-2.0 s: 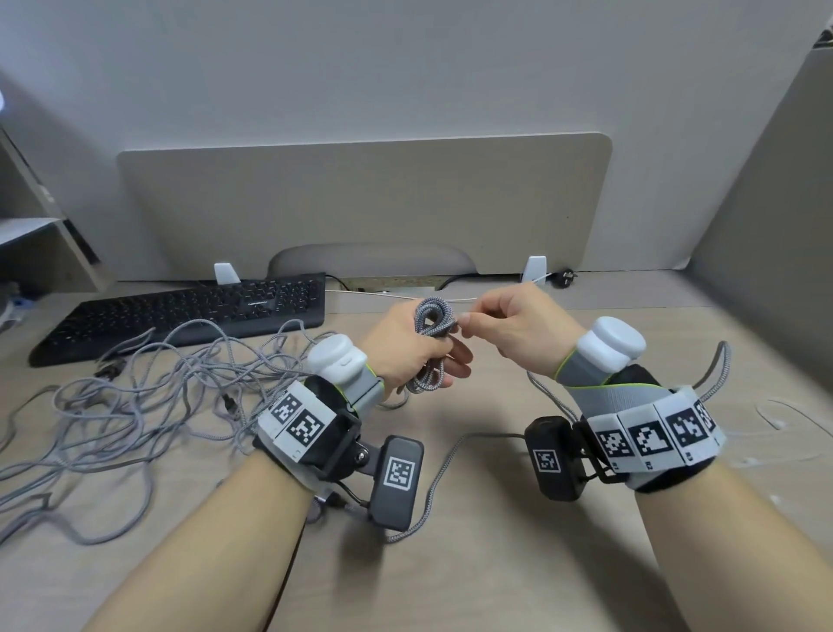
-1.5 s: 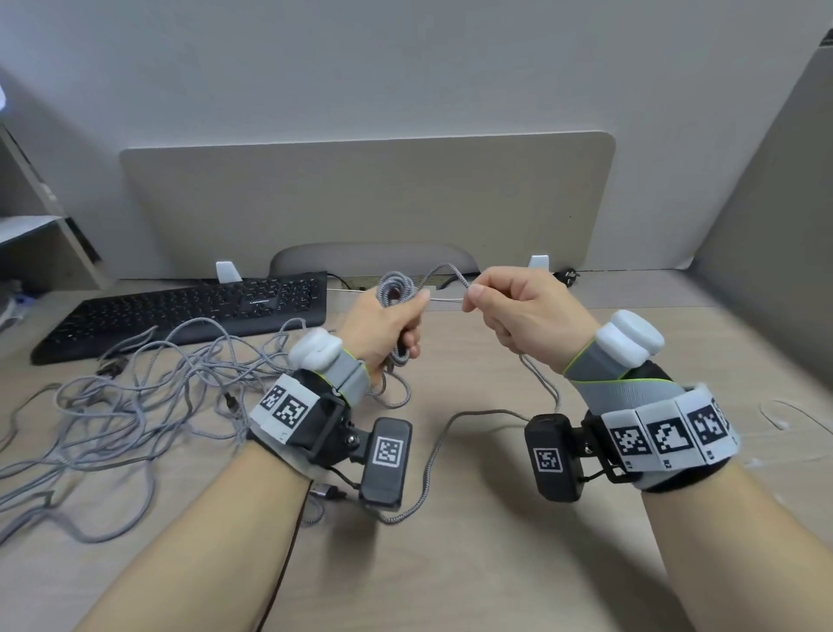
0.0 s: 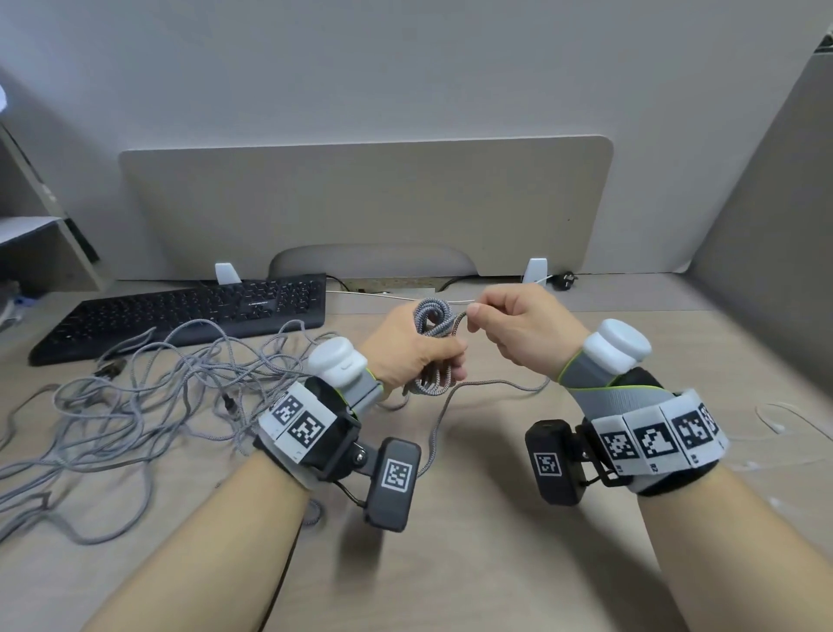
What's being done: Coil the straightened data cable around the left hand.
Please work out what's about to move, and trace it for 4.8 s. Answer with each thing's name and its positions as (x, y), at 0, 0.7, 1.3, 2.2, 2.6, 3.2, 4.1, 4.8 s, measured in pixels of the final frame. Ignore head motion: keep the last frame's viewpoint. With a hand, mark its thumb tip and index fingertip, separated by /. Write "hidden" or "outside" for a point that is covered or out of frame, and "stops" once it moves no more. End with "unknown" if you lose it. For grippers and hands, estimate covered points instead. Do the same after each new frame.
gray braided data cable: (433, 341) (391, 308) (396, 310) (436, 338) (423, 325) (411, 328) (338, 291) (422, 333)
left hand: (467, 342)/(455, 336) (429, 269)/(403, 299) (425, 318)/(401, 306) (466, 353)/(458, 329) (457, 322)/(436, 322) (442, 282)/(429, 310) (363, 257)/(353, 277) (467, 331)/(445, 332)
right hand: (469, 306)/(475, 332) (469, 300)/(466, 327) (417, 348)/(422, 372) (466, 314)/(469, 338) (467, 304)/(465, 329) (461, 308)/(464, 333) (447, 326)/(464, 357) (465, 324)/(470, 339)

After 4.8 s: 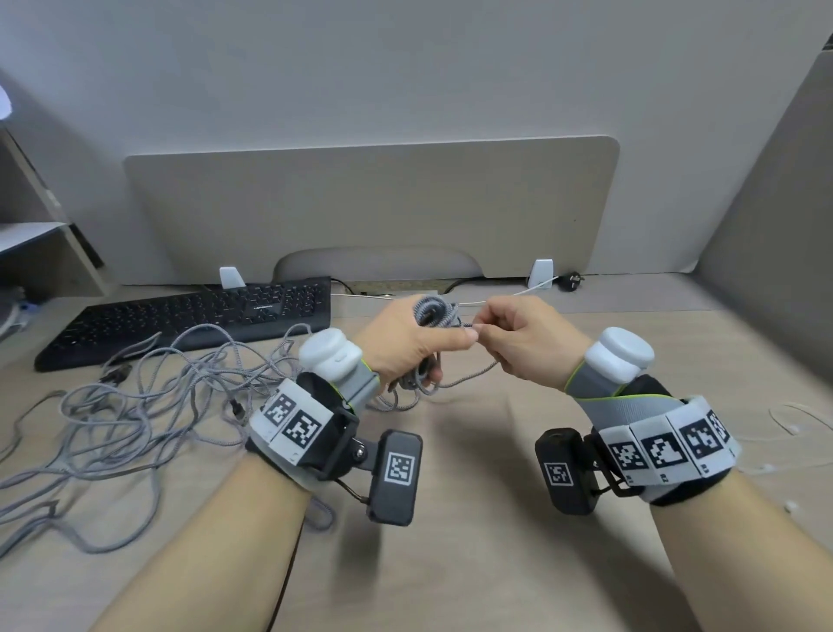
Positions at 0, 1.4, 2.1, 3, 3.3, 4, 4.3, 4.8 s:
gray braided data cable: (431, 336) (423, 334) (336, 270) (383, 304) (429, 335) (356, 291) (426, 331) (407, 316)
left hand: (477, 334)/(454, 334) (452, 277)/(444, 312) (370, 242)/(357, 250) (417, 275)/(394, 287) (456, 269)/(448, 313) (384, 293)/(368, 271) (460, 342)/(447, 310) (440, 306)/(417, 296)
right hand: (475, 327)/(480, 342) (446, 330)/(436, 342) (470, 323)/(466, 342) (491, 296)/(488, 325) (461, 323)/(465, 353) (474, 330)/(471, 348) (472, 325)/(466, 346) (487, 314)/(478, 331)

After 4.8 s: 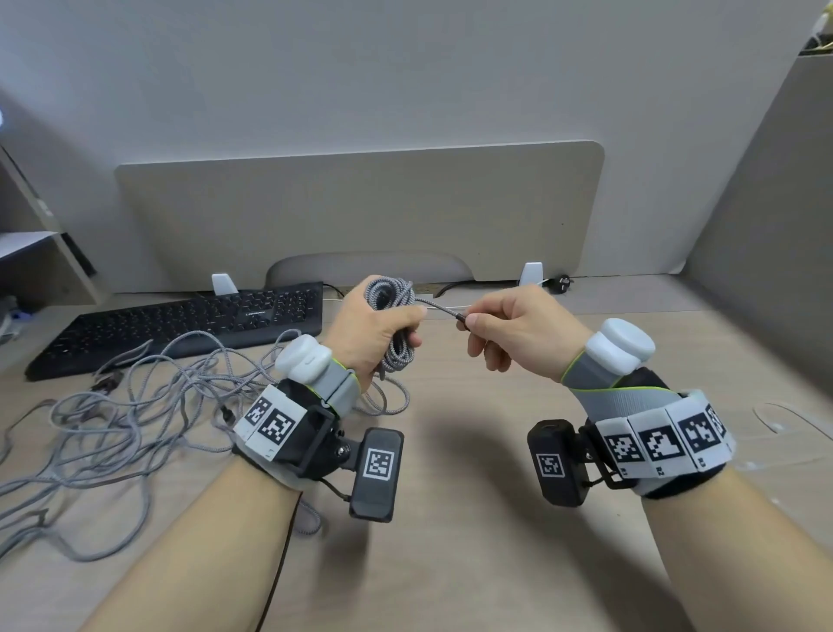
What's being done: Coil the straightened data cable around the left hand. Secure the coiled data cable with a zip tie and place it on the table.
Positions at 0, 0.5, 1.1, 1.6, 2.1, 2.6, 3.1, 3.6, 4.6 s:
gray braided data cable: (393, 321) (415, 338) (401, 322) (445, 346) (450, 335) (556, 378) (578, 396) (559, 410) (501, 379)
left hand: (427, 311)/(404, 301) (444, 306)/(431, 324) (429, 307)/(407, 301) (451, 377)/(450, 303) (467, 379)/(472, 361) (558, 407)/(561, 397) (544, 405)/(547, 409) (531, 412)/(531, 409) (486, 409)/(489, 413)
right hand: (473, 318)/(464, 335) (449, 336)/(452, 354) (446, 311)/(459, 333) (434, 324)/(443, 327) (461, 329)/(463, 321) (580, 367)/(572, 366) (703, 443)/(721, 443) (689, 428)/(687, 420) (536, 401)/(541, 411)

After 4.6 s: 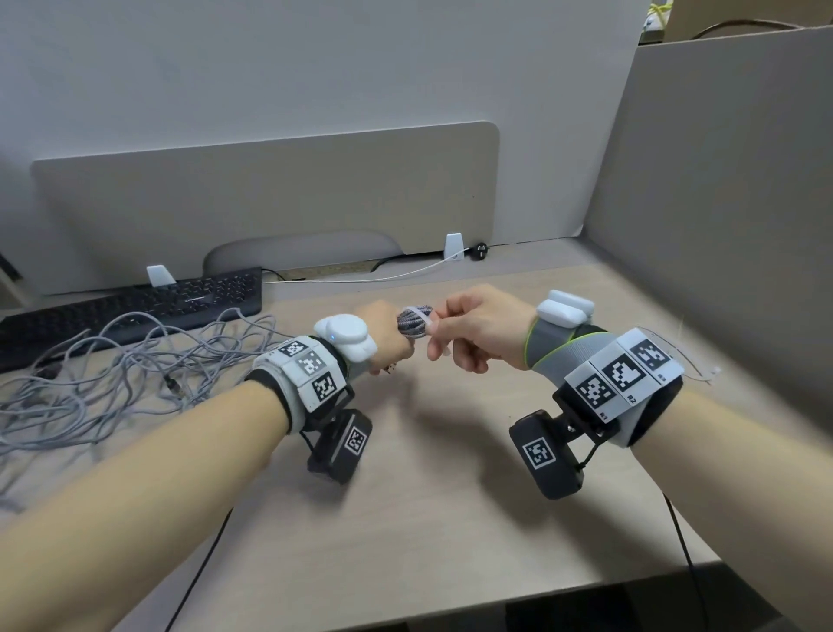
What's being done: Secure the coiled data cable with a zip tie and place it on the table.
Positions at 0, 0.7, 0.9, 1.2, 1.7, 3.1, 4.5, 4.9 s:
gray braided data cable: (413, 322) (387, 325) (381, 325) (381, 323) (384, 321) (395, 309) (437, 303) (489, 296)
white zip tie: (420, 314) (395, 327) (389, 324) (386, 320) (392, 321) (400, 314) (487, 294) (547, 279)
left hand: (402, 348)/(405, 351) (395, 349)/(400, 343) (394, 343)/(395, 340) (397, 339)/(399, 337) (403, 339)/(405, 336) (423, 325)/(404, 316) (455, 298)/(453, 298) (518, 288)/(507, 290)
right hand: (432, 328)/(435, 334) (431, 348)/(428, 345) (426, 345)/(421, 340) (418, 338)/(412, 336) (428, 340)/(417, 335) (430, 328)/(438, 338) (514, 304)/(522, 306) (568, 288)/(574, 286)

